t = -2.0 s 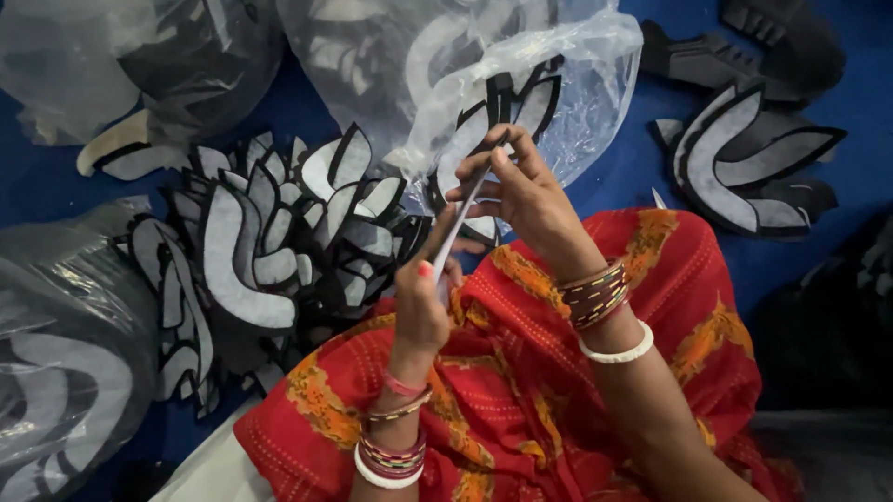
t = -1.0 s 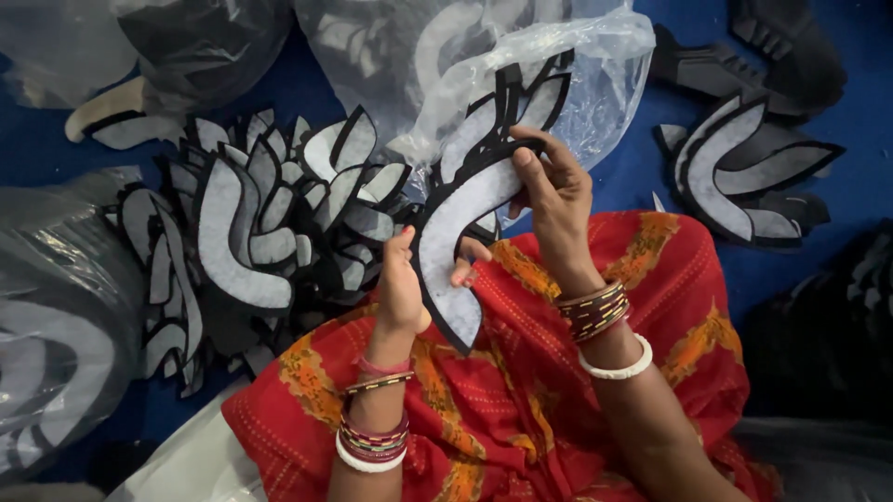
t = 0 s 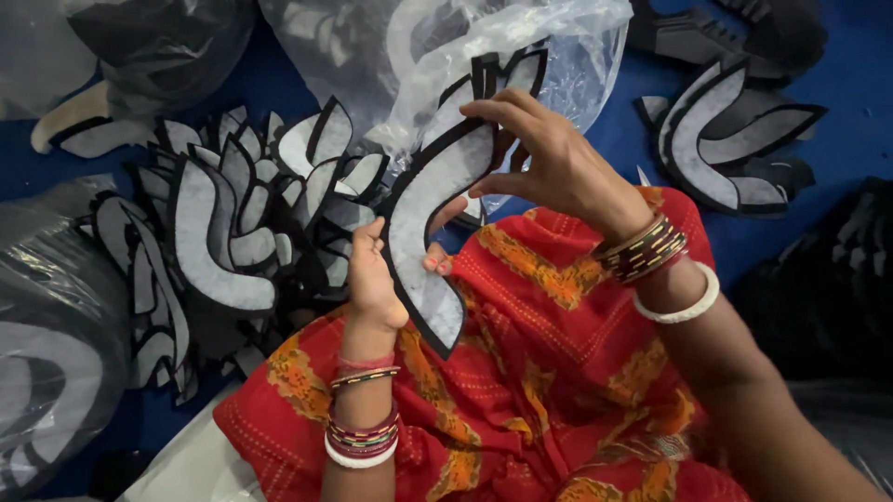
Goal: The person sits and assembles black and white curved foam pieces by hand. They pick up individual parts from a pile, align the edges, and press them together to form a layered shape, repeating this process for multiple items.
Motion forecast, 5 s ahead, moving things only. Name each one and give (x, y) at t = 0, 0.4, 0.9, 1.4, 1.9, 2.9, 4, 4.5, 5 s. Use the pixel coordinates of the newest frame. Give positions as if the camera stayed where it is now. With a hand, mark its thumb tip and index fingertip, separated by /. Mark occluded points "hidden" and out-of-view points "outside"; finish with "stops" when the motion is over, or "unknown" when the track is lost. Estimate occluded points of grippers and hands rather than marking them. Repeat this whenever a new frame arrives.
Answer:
curved black and white foam piece: (414, 216) (421, 221) (427, 228) (429, 211) (285, 139) (180, 267) stops
curved black and white foam piece: hidden hidden hidden hidden (375, 213) (358, 192) hidden hidden hidden
curved black and white foam piece: hidden hidden hidden hidden hidden (495, 133) (408, 187) (410, 190) (406, 178)
left hand: (382, 216)/(443, 191) (382, 219)/(451, 210) (389, 223)/(446, 234) (379, 217)/(442, 203) (353, 212)/(385, 192) (330, 206)/(369, 176) (361, 210)/(422, 174) (369, 212)/(428, 179) (369, 212)/(424, 180)
right hand: (474, 193)/(461, 109) (490, 201)/(481, 125) (488, 204)/(489, 133) (468, 192)/(461, 124) (313, 109)/(289, 56) (508, 180)/(513, 170) (449, 240)/(444, 214) (451, 246)/(446, 220) (443, 248)/(448, 219)

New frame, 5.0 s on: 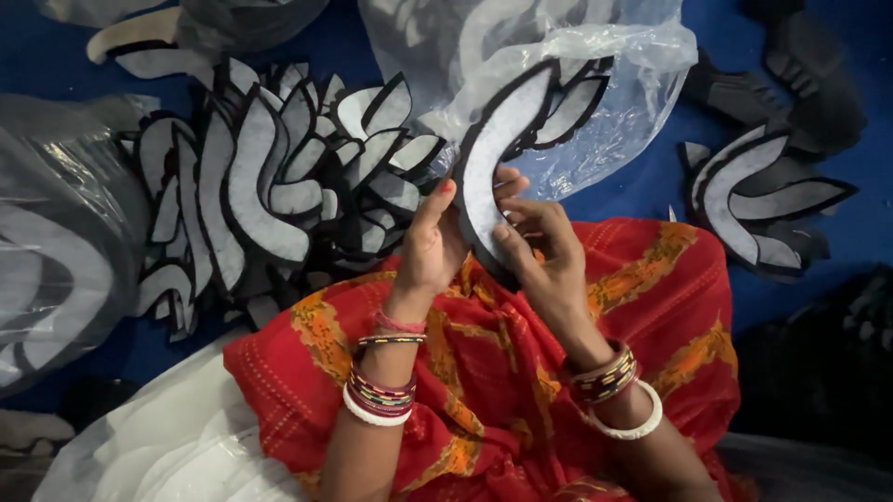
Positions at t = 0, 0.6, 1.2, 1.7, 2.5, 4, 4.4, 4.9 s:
curved black and white foam piece: hidden hidden hidden hidden hidden (460, 108) (425, 192) (410, 177)
curved black and white foam piece: (483, 156) (458, 155) (367, 172) (301, 176) (385, 189) (434, 203) (200, 216) (200, 216)
left hand: (445, 181)/(499, 162) (424, 178)/(468, 164) (361, 172)/(393, 154) (347, 169)/(357, 138) (353, 178)/(396, 195) (403, 183)/(457, 177) (409, 193)/(462, 194) (378, 186)/(421, 166)
right hand: (499, 234)/(509, 207) (460, 257)/(496, 209) (467, 282)/(462, 255) (447, 311)/(463, 301) (470, 275)/(472, 260) (484, 146)/(490, 128) (268, 158)/(281, 72) (479, 203)/(496, 183)

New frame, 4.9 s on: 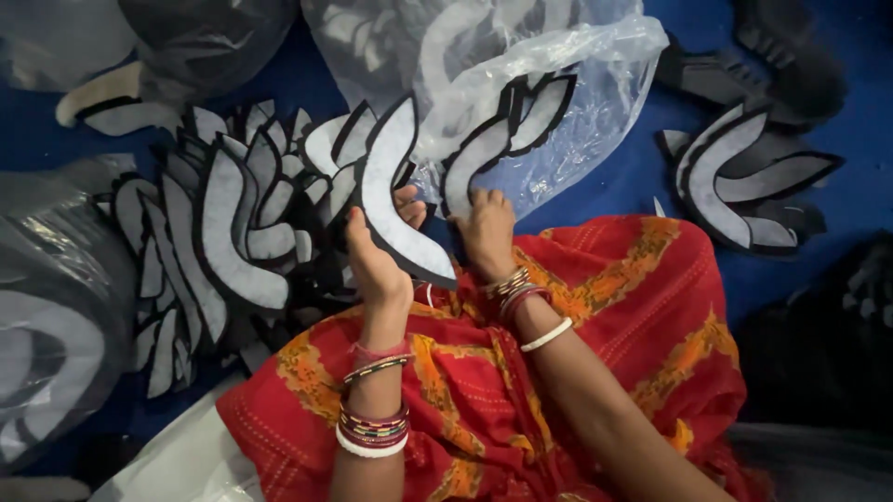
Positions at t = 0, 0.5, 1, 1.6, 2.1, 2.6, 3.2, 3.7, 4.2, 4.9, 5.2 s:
curved black and white foam piece: (465, 170) (446, 182) (440, 187) (446, 189) (443, 189) (436, 178) (435, 184) (353, 197) (319, 196) (325, 203) (336, 206)
left hand: (350, 208)/(389, 183) (392, 198)/(433, 175) (408, 205)/(449, 185) (412, 210)/(466, 195) (411, 212)/(465, 196) (403, 209)/(464, 194) (405, 212)/(465, 196) (326, 214)/(359, 180) (307, 220)/(328, 204) (321, 223)/(340, 209) (319, 225)/(345, 197)
right hand: (458, 211)/(471, 190) (474, 228)/(477, 194) (462, 234)/(463, 202) (464, 242)/(465, 210) (459, 246)/(461, 209) (452, 243)/(453, 206) (449, 246)/(451, 208) (447, 259)/(456, 224) (443, 294)/(448, 241) (455, 279)/(456, 241) (455, 268)/(463, 234)

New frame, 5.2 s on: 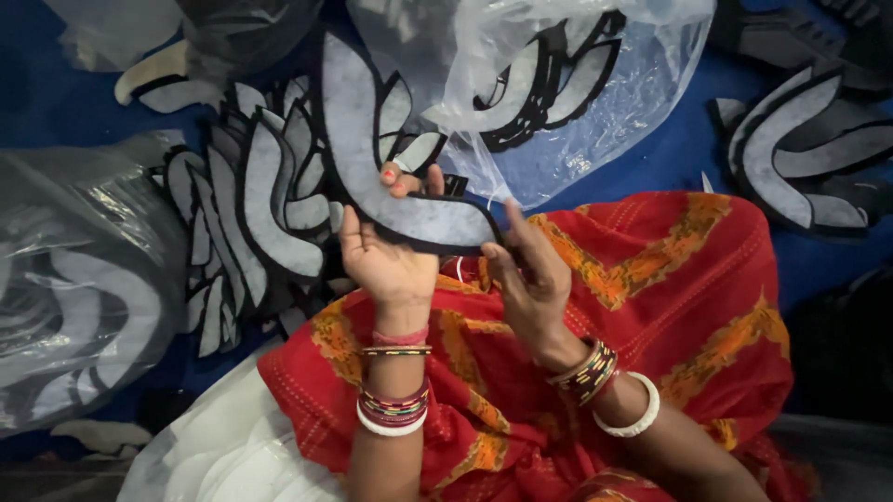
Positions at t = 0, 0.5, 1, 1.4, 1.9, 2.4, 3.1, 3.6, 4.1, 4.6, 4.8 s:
curved black and white foam piece: (366, 181) (362, 184) (371, 180) (376, 193) (377, 195) (382, 187) (436, 203) (426, 171) (253, 123) (213, 244) hidden
left hand: (348, 201)/(374, 172) (346, 204)/(371, 174) (349, 205)/(379, 169) (351, 199)/(380, 178) (351, 198)/(380, 184) (353, 198)/(390, 175) (396, 206)/(451, 190) (394, 200)/(425, 177) (263, 191)/(177, 155) (111, 325)/(70, 293) (82, 336)/(79, 270)
right hand: (487, 248)/(497, 212) (484, 252)/(487, 217) (493, 241)/(491, 211) (484, 244)/(479, 220) (470, 264)/(463, 235) (463, 285)/(468, 229) (522, 138)/(510, 110) (420, 156)/(435, 87) (278, 182)/(278, 121) (318, 209)/(307, 180) (497, 99)/(494, 93)

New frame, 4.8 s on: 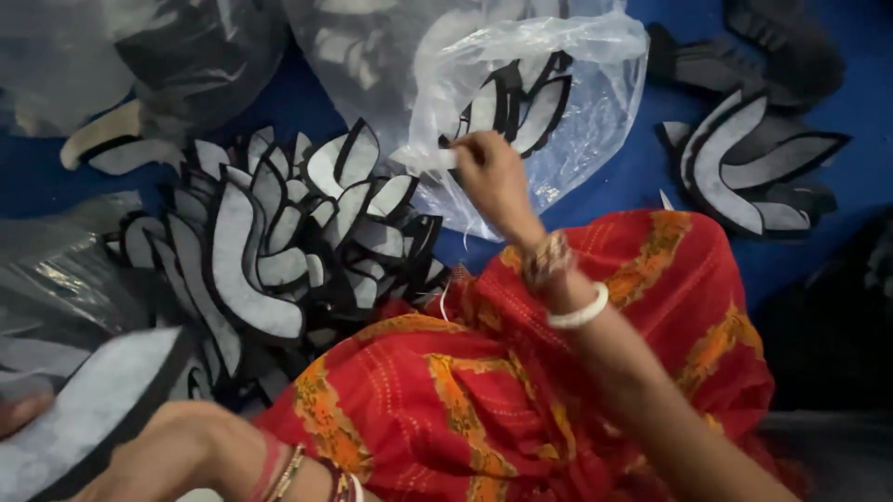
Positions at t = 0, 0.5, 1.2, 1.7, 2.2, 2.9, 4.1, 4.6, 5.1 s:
curved black and white foam piece: (87, 407) (306, 205) (405, 194) hidden hidden hidden hidden hidden hidden
curved black and white foam piece: (480, 123) (464, 151) (405, 198) (399, 206) (400, 212) (410, 209) (414, 206) (413, 203) (394, 201)
left hand: (17, 476)/(12, 395) (277, 233)/(306, 180) (385, 231)/(418, 208) (391, 232)/(423, 208) (389, 232)/(422, 205) (397, 233)/(428, 208) (406, 239)/(440, 217) (407, 241)/(443, 215) (389, 240)/(425, 205)
right hand: (453, 154)/(449, 149) (463, 174)/(465, 151) (436, 205)/(438, 204) (435, 209)/(438, 208) (436, 221)/(438, 218) (443, 205)/(445, 204) (444, 205)/(447, 204) (440, 207)/(451, 205) (430, 214)/(450, 202)

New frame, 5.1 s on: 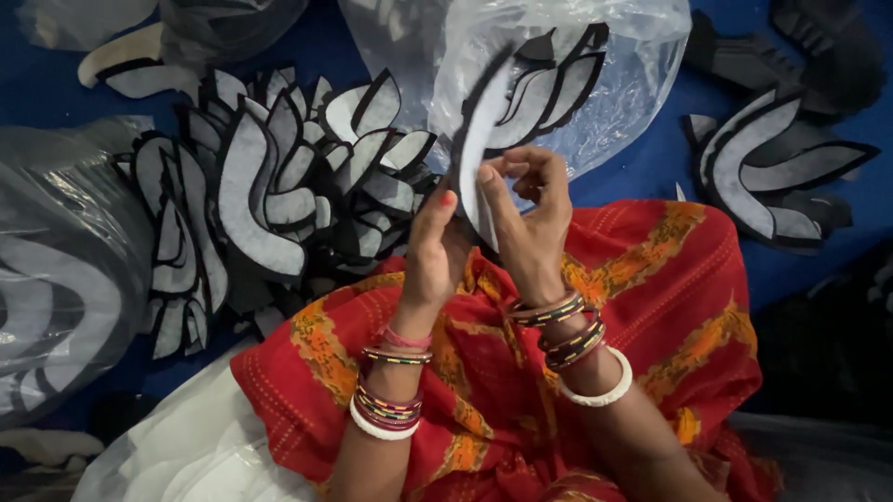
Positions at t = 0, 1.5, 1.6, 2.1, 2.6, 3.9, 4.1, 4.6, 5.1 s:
curved black and white foam piece: (473, 146) (405, 173) (377, 176) (351, 176) (346, 174) (461, 192) (486, 201) (495, 202) (473, 199)
left hand: (443, 193)/(483, 162) (371, 184)/(417, 153) (344, 182)/(386, 146) (315, 185)/(355, 156) (321, 184)/(351, 160) (403, 201)/(478, 221) (427, 210)/(495, 193) (447, 202)/(503, 178) (440, 193)/(496, 194)
right hand: (488, 171)/(510, 162) (442, 267)/(469, 203) (446, 267)/(470, 204) (434, 301)/(445, 218) (459, 279)/(455, 229) (556, 132)/(537, 109) (573, 139)/(562, 96) (570, 143)/(583, 93) (527, 162)/(559, 119)

